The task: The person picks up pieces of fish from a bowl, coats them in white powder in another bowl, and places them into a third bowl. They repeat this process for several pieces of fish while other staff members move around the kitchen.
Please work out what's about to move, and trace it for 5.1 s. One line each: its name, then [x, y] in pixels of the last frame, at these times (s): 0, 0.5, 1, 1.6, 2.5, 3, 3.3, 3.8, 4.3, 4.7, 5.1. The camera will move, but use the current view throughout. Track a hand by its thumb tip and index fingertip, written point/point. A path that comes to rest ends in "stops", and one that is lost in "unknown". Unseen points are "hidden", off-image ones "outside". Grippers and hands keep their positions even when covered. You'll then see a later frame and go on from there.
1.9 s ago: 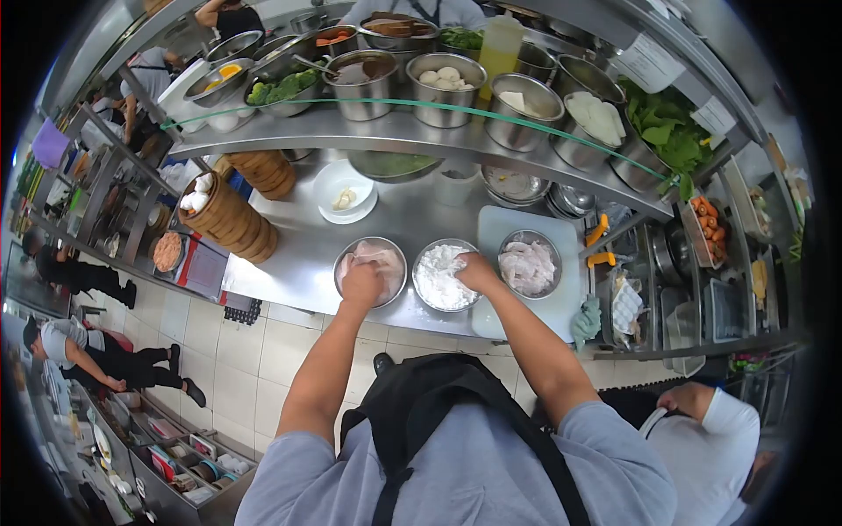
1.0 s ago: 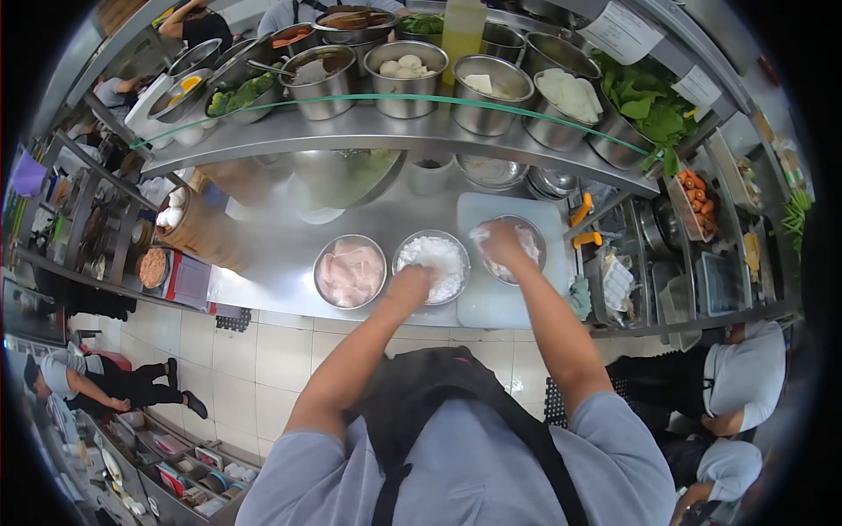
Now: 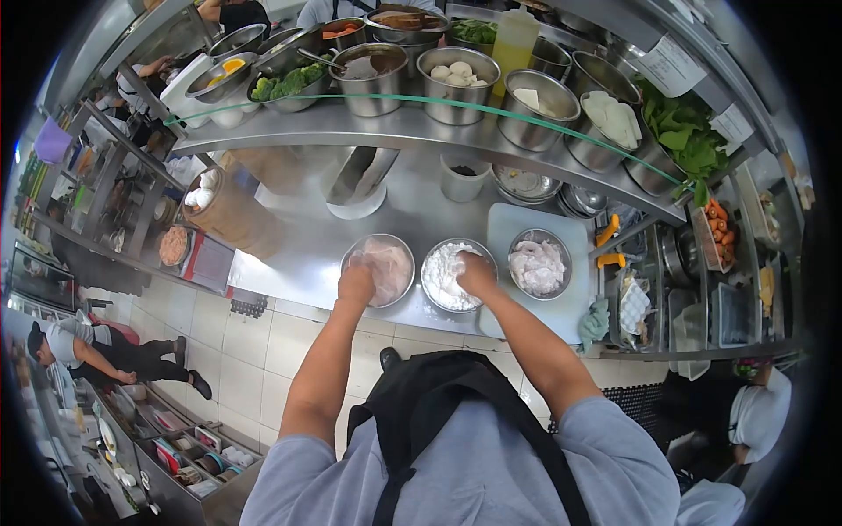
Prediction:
piece of fish: [457, 267] [457, 269] [451, 275] [531, 237] hidden hidden hidden hidden hidden hidden hidden
piece of fish: hidden hidden hidden hidden [391, 259] [463, 265] [457, 267] [460, 268] [461, 274] [462, 260] [455, 280]
left hand: [366, 272]/[370, 263] [368, 270]/[368, 263] [377, 273]/[373, 269] [385, 272]/[384, 270] [395, 256]/[397, 253] [457, 267]/[457, 266] [450, 265]/[450, 263] [454, 269]/[447, 266] [445, 273]/[442, 274] [425, 266]/[430, 265] [441, 269]/[442, 258]
right hand: [462, 272]/[459, 253] [467, 273]/[458, 255] [458, 281]/[448, 269] [540, 238]/[537, 222] [467, 271]/[459, 262] [477, 267]/[471, 249] [468, 270]/[461, 254] [465, 268]/[460, 266] [470, 270]/[462, 268] [474, 264]/[471, 255] [468, 284]/[461, 272]

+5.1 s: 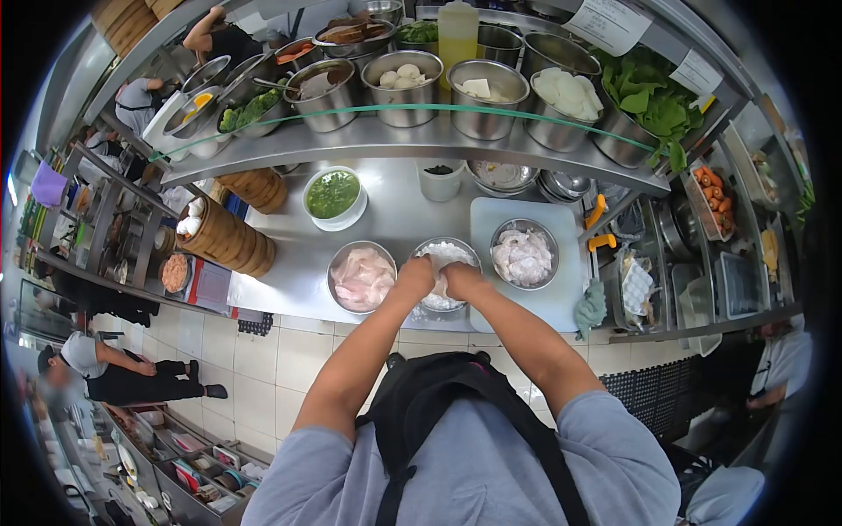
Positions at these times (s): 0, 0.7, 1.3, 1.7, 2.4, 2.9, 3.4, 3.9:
piece of fish: [439, 279] [438, 278] [446, 275] [440, 274] [441, 272] [441, 265] [442, 264] [517, 238]
left hand: [424, 270]/[424, 258] [382, 291]/[386, 281] [377, 293]/[381, 284] [377, 294]/[380, 285] [379, 295]/[381, 287] [359, 285]/[362, 276] [383, 285]/[385, 271] [371, 276]/[368, 265]
right hand: [453, 282]/[446, 270] [445, 271]/[435, 254] [447, 258]/[437, 246] [451, 283]/[445, 271] [455, 285]/[448, 275] [449, 269]/[454, 251] [446, 268]/[439, 256] [522, 241]/[518, 226]

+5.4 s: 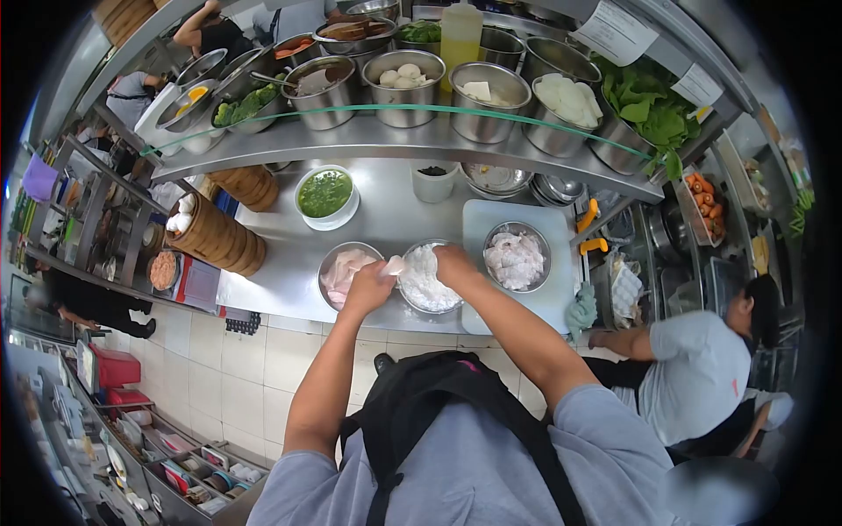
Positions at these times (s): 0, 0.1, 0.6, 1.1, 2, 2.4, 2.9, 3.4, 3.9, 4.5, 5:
piece of fish: [426, 263] [422, 264] [427, 280] [431, 270] hidden hidden hidden hidden hidden hidden hidden
piece of fish: [392, 267] [391, 268] [392, 273] [400, 274] [424, 278] [429, 272] [429, 268] [429, 272] [432, 276] [530, 246] [502, 244]
piece of fish: hidden hidden hidden hidden hidden hidden hidden hidden [362, 275] [345, 266] [428, 256]
left hand: [392, 275]/[385, 262] [392, 275]/[386, 264] [390, 280]/[388, 270] [397, 281]/[391, 268] [349, 283]/[350, 271] [373, 294]/[371, 275] [370, 288]/[371, 277] [371, 287]/[371, 278] [367, 277]/[365, 270] [348, 269]/[348, 265] [431, 255]/[433, 250]
right hand: [439, 264]/[433, 250] [437, 268]/[434, 254] [441, 284]/[431, 270] [447, 272]/[436, 261] [440, 281]/[430, 266] [434, 271]/[431, 262] [438, 277]/[429, 267] [444, 275]/[433, 267] [440, 281]/[431, 274] [542, 248]/[537, 235] [512, 247]/[506, 231]

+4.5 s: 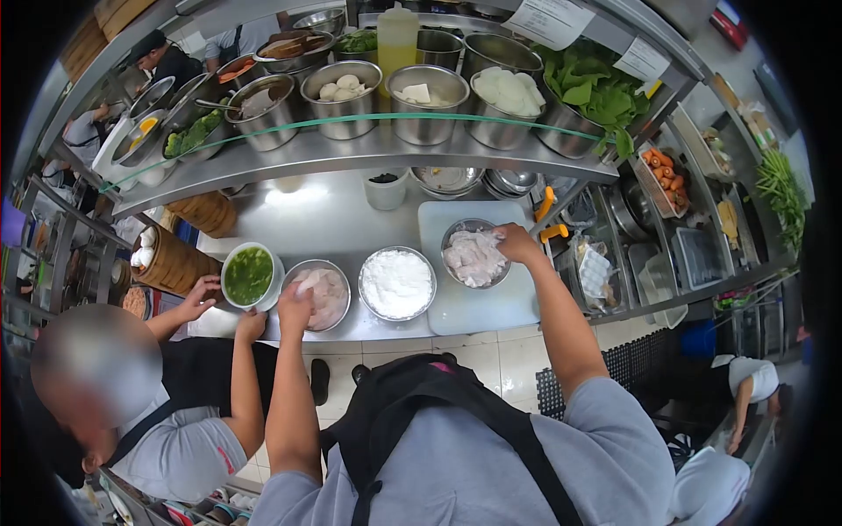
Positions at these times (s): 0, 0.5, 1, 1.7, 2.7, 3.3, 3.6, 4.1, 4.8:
steel bowl of raw fish: [316, 296] [316, 296] [316, 296] [316, 296] [338, 241] [325, 294] stops
piece of fish: [488, 241] [459, 243] hidden hidden hidden hidden hidden hidden hidden
piece of fish: [307, 283] [387, 264] [361, 271] [352, 278] [389, 279] [389, 284] [393, 270] [427, 246] [461, 235]
left hand: [310, 286]/[309, 282] [390, 262]/[392, 257] [362, 273]/[363, 270] [355, 280]/[360, 275] [342, 271]/[338, 269] [335, 331]/[330, 327] [334, 316]/[329, 310] [339, 302]/[335, 287] [339, 295]/[333, 292]
right hand: [500, 242]/[494, 229] [469, 244]/[462, 229] [392, 284]/[397, 264] [397, 292]/[387, 272] [401, 283]/[391, 273] [399, 287]/[390, 271] [399, 273]/[391, 257] [435, 244]/[423, 234] [469, 228]/[459, 217]

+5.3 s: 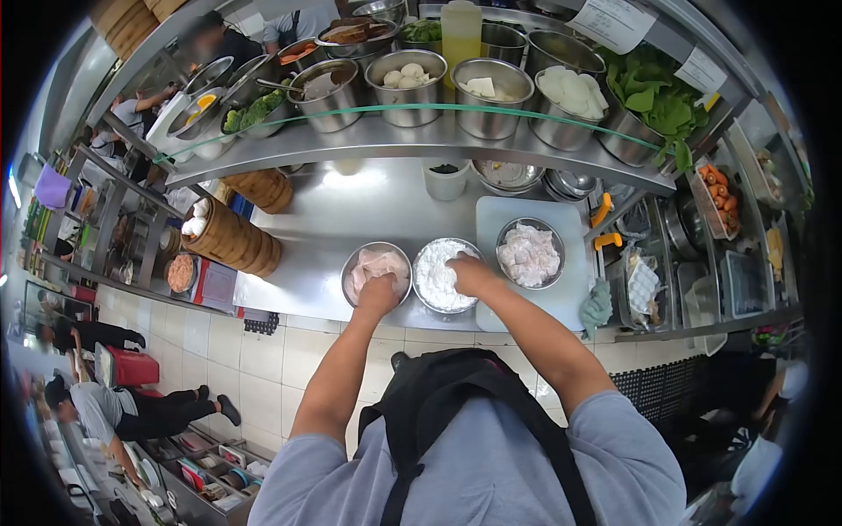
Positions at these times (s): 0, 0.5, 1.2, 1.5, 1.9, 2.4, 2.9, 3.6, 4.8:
piece of fish: [450, 268] [451, 268] [437, 278] [443, 275] [444, 264] [447, 269] [514, 244] hidden hidden
piece of fish: hidden [386, 264] [402, 272] [386, 283] [382, 284] [385, 279] [437, 271] stops
left hand: [396, 291]/[392, 277] [397, 266]/[397, 265] [407, 274]/[411, 265] [391, 284]/[393, 274] [389, 287]/[391, 276] [391, 286]/[391, 270] [435, 275]/[440, 263] [386, 285]/[386, 271] [397, 289]/[391, 269]
right hand: [459, 281]/[448, 263] [461, 268]/[453, 262] [451, 280]/[439, 268] [453, 283]/[444, 263] [454, 267]/[445, 253] [451, 276]/[449, 261] [523, 252]/[521, 240] [445, 277]/[445, 256] [451, 281]/[442, 261]

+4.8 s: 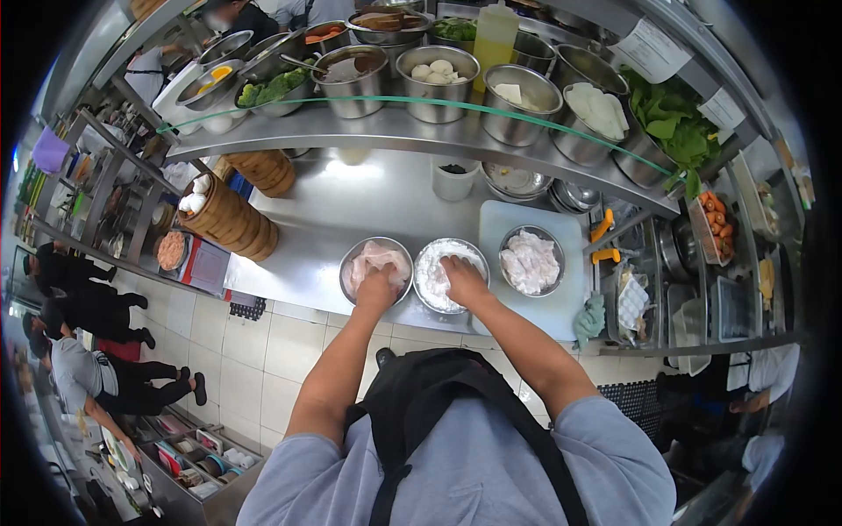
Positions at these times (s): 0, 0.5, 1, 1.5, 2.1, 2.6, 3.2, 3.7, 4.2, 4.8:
piece of fish: [443, 272] [444, 270] [486, 254] [520, 239] hidden hidden hidden hidden hidden hidden
piece of fish: hidden hidden hidden [389, 253] [413, 268] [442, 279] [446, 284] [446, 278] stops
left hand: [396, 285]/[392, 264] [402, 280]/[395, 262] [399, 272]/[394, 259] [399, 262]/[391, 255] [410, 265]/[413, 265] [404, 269]/[415, 259] [367, 281]/[373, 273] [358, 281]/[364, 275] [351, 285]/[357, 279] [348, 280]/[354, 275]
right hand: [451, 281]/[444, 261] [451, 281]/[447, 262] [492, 258]/[488, 245] [524, 238]/[529, 222] [460, 280]/[452, 271] [448, 282]/[442, 266] [451, 286]/[447, 272] [453, 284]/[454, 271] [458, 275]/[458, 259] [456, 272]/[459, 255]

